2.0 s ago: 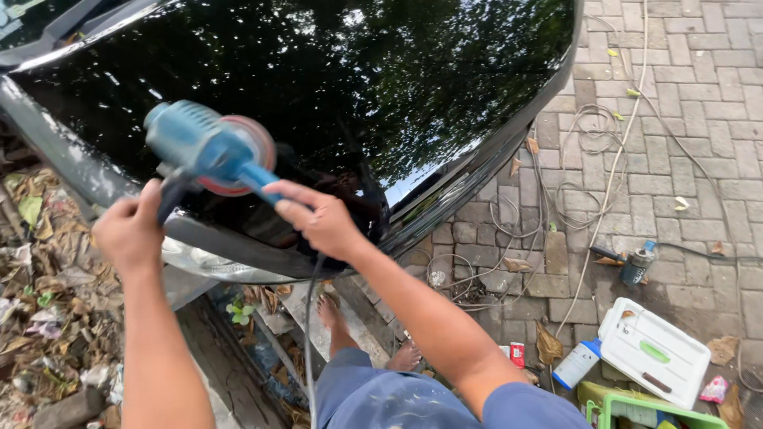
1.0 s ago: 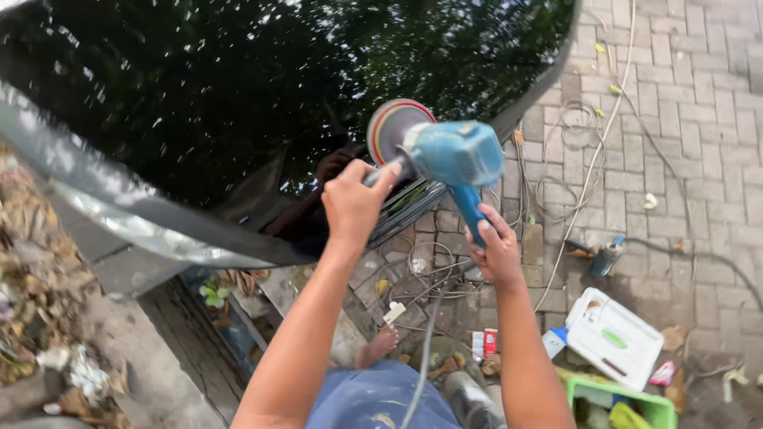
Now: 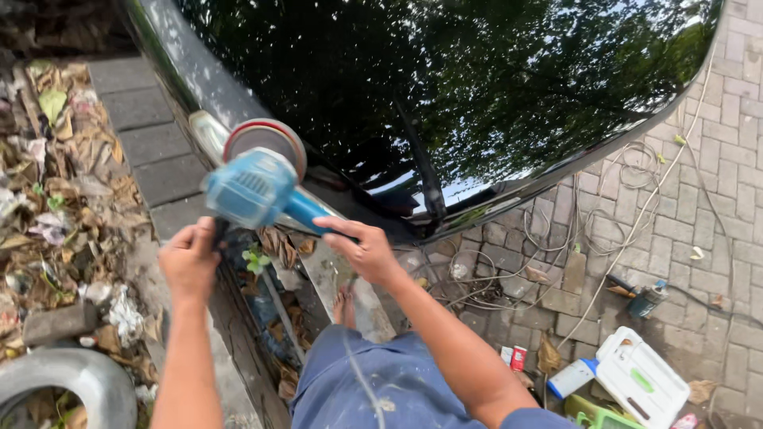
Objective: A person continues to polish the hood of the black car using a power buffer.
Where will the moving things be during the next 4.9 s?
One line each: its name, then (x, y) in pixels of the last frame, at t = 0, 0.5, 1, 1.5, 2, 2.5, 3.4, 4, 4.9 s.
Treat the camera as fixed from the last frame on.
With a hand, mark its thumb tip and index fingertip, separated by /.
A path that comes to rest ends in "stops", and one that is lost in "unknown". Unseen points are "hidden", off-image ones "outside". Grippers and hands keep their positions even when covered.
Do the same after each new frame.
blue power buffer: (258, 182) (339, 216) (393, 274) (214, 162) (354, 268) (299, 219) (334, 285) (412, 302) (405, 280)
left hand: (212, 227)/(218, 246) (286, 242)/(284, 247) (347, 290)/(329, 280) (145, 169)/(149, 176) (299, 272)/(282, 257) (227, 220)/(224, 216) (289, 294)/(275, 272) (386, 307)/(371, 289) (363, 289)/(350, 268)
right hand: (326, 243)/(321, 226) (379, 287)/(380, 264) (387, 320)/(366, 327) (222, 231)/(242, 243) (339, 308)/(318, 313) (286, 290)/(290, 283) (312, 311)/(288, 311) (385, 318)/(350, 314) (386, 313)/(360, 325)

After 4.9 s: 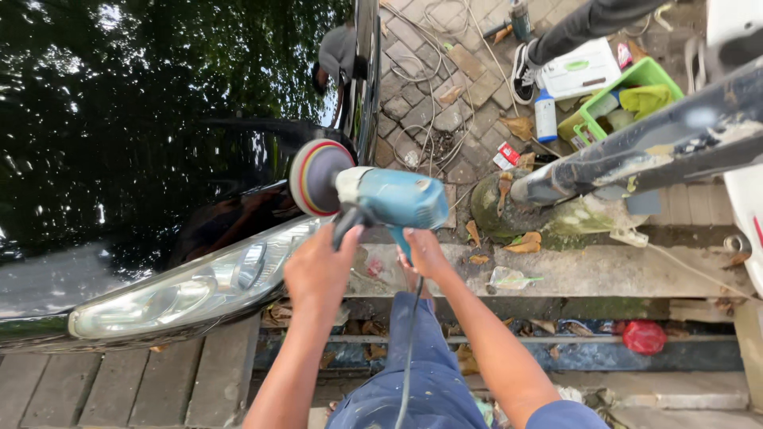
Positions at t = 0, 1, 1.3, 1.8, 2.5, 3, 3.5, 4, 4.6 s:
blue power buffer: (379, 194) (264, 250) (150, 303) outside (227, 290) outside (119, 317) outside outside
left hand: (363, 236)/(337, 240) (222, 332)/(213, 318) (96, 398)/(111, 389) outside (150, 384)/(154, 376) outside (82, 409)/(98, 398) outside outside
right hand: (401, 231)/(399, 263) (331, 282)/(348, 306) (225, 326)/(266, 331) outside/(19, 375) (319, 319)/(325, 330) outside/(66, 379) (223, 348)/(227, 317) (49, 346)/(72, 302) outside

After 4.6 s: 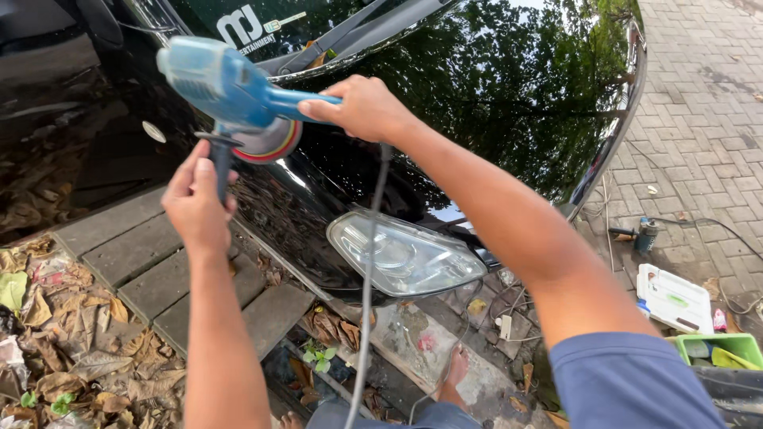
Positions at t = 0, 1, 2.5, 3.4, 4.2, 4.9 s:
blue power buffer: (234, 95) (400, 157) (551, 276) (415, 264) (558, 313) (649, 239)
left hand: (206, 168)/(205, 147) (348, 206)/(351, 186) (525, 297)/(530, 288) (356, 293)/(359, 276) (545, 326)/(540, 314) (663, 250)/(649, 243)
right hand: (307, 113)/(315, 115) (456, 215)/(455, 203) (547, 339)/(535, 347) (461, 330)/(445, 309) (522, 328)/(527, 340) (611, 265)/(611, 274)

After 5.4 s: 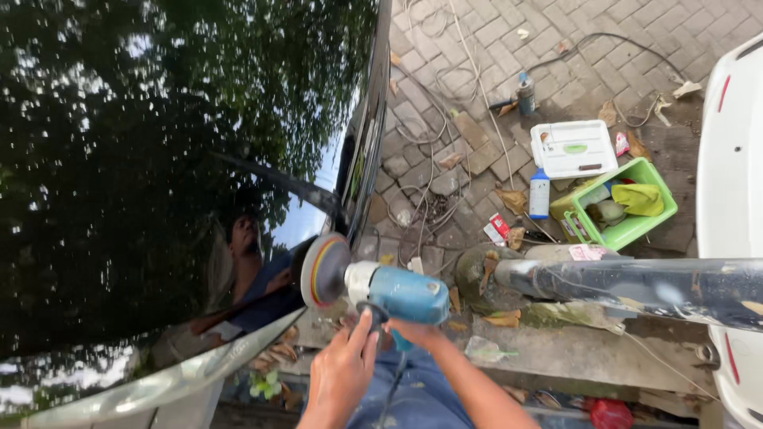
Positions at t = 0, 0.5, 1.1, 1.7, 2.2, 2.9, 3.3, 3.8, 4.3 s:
blue power buffer: (384, 288) (425, 113) (333, 244) (393, 135) (317, 294) (369, 141) (333, 254) (374, 223) (382, 279)
left hand: (377, 338)/(373, 307) (425, 135)/(415, 124) (340, 307)/(325, 303) (392, 187)/(376, 184) (323, 361)/(313, 355) (364, 195)/(355, 196) (341, 316)/(333, 314) (379, 279)/(373, 278) (379, 336)/(364, 333)
right hand: (384, 321)/(389, 328) (418, 156)/(424, 163) (371, 258)/(378, 248) (402, 197)/(404, 192) (356, 302)/(353, 284) (388, 174)/(398, 154) (381, 274)/(377, 256) (409, 243)/(406, 237) (387, 312)/(382, 302)

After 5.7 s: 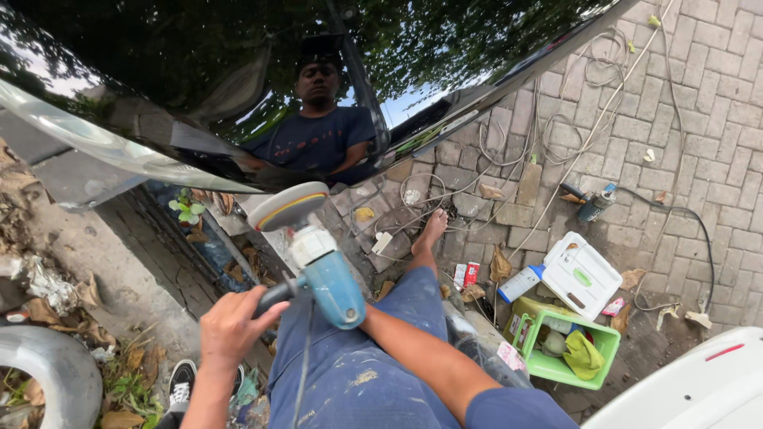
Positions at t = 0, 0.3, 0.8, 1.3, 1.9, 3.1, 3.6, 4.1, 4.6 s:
blue power buffer: (322, 265) (430, 221) (469, 147) (280, 138) (442, 12) outside outside outside outside
left hand: (288, 313)/(268, 299) (405, 265)/(383, 246) (419, 203)/(404, 185) (222, 201)/(218, 207) (367, 50)/(336, 46) outside outside outside outside
right hand: (325, 272)/(299, 273) (433, 227)/(419, 215) (450, 189)/(462, 204) (362, 216)/(351, 175) (470, 125)/(464, 114) outside (114, 15)/outside outside outside

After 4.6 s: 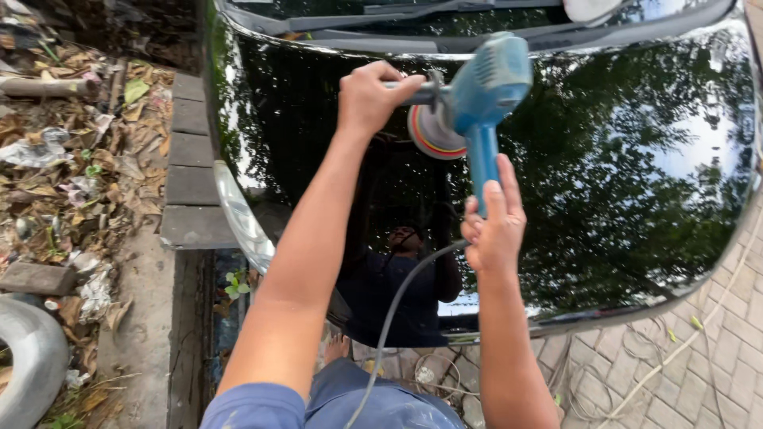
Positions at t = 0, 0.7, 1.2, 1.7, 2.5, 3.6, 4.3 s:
blue power buffer: (472, 95) (275, 44) (443, 27) (220, 0) (564, 27) (509, 80) (670, 115)
left hand: (420, 85)/(403, 91) (218, 48)/(209, 68) (391, 17)/(371, 37) (167, 7)/(162, 34) (492, 30)/(463, 40) (434, 93)/(419, 112) (601, 120)/(573, 133)
right hand: (489, 192)/(503, 164) (310, 123)/(298, 108) (456, 118)/(453, 101) (262, 81)/(250, 65) (590, 117)/(581, 98) (558, 162)/(551, 144) (714, 201)/(702, 182)

